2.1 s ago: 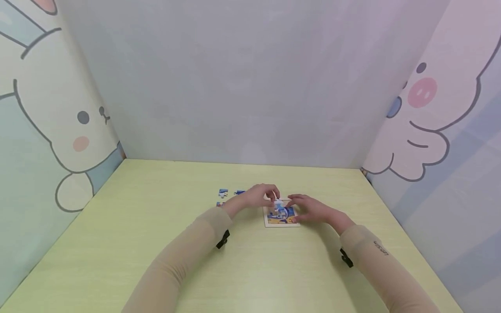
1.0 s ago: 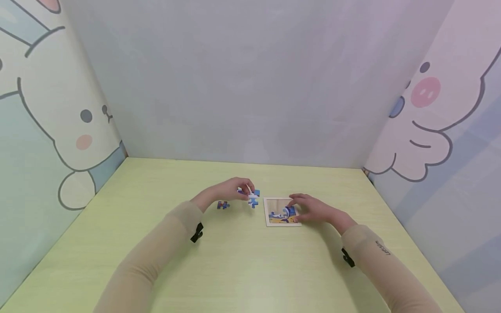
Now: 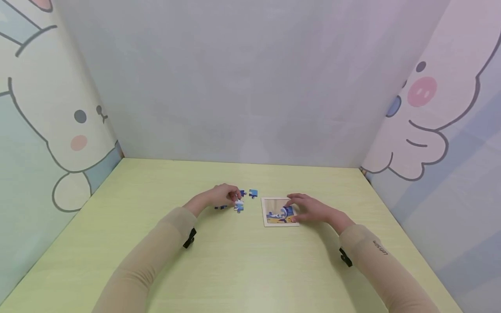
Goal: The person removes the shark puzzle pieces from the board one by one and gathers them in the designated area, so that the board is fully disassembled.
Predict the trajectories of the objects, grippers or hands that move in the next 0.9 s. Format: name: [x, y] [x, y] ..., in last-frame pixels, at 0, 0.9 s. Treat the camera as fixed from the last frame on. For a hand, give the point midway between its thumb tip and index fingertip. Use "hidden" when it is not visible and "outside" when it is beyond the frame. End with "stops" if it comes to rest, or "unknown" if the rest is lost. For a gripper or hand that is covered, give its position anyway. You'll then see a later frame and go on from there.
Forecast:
left hand: [238, 204] [247, 195]

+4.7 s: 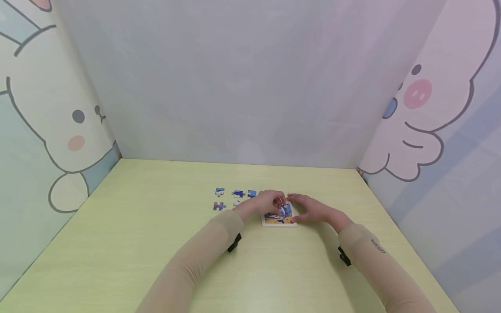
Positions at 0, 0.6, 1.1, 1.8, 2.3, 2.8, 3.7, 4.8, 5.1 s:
dark blue and white edge puzzle piece: [287, 210] [278, 205] [268, 204] [253, 207] stops
left hand: [284, 211] [276, 207] [264, 205] [250, 208] [250, 209] [259, 211] [270, 220] stops

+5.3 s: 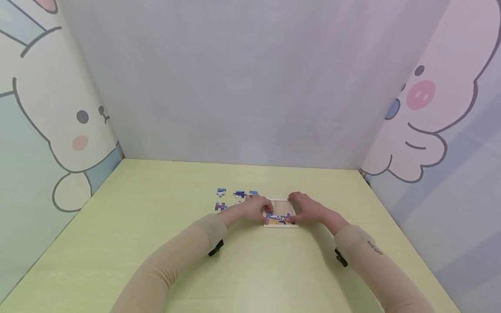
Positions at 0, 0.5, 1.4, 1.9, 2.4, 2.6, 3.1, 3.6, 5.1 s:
yellow and blue corner puzzle piece: [272, 219] [272, 218] [267, 215] [256, 209] [244, 209] [237, 211] [223, 218] [218, 221] [219, 222]
left hand: [272, 221] [272, 220] [267, 213] [256, 208] [241, 207] [234, 209] [221, 216] [216, 219] [265, 214]

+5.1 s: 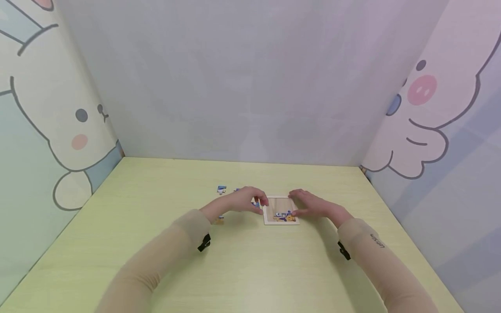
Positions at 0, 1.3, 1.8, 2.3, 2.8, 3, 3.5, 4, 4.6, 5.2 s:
blue, white and orange edge puzzle piece: [281, 217] [281, 217] [281, 217] [281, 217] [277, 212] [273, 211] [262, 208] [250, 210] [240, 220] [238, 221]
left hand: [265, 212] [277, 219] [278, 219] [279, 217] [275, 212] [271, 210] [260, 208] [247, 212] [237, 220] [236, 217]

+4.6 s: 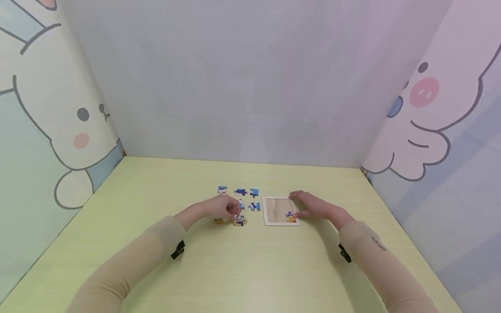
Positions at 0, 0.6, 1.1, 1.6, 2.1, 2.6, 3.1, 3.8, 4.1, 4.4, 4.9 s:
left hand: [236, 221] [236, 217] [249, 209] [267, 206] [280, 209] [285, 218] [287, 218] [287, 218] [290, 217] stops

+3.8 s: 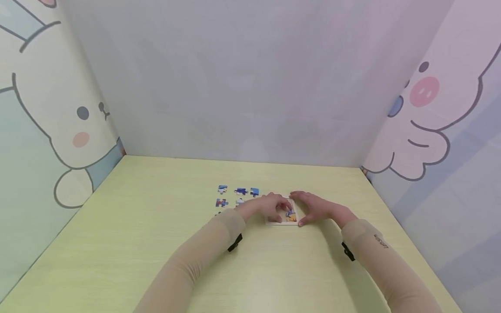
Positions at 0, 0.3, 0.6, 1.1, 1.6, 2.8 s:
orange and blue corner puzzle piece: [292, 217] [292, 216] [292, 217] [291, 215] [284, 204] [256, 216]
left hand: [288, 217] [290, 216] [292, 216] [291, 214] [283, 203] [255, 215]

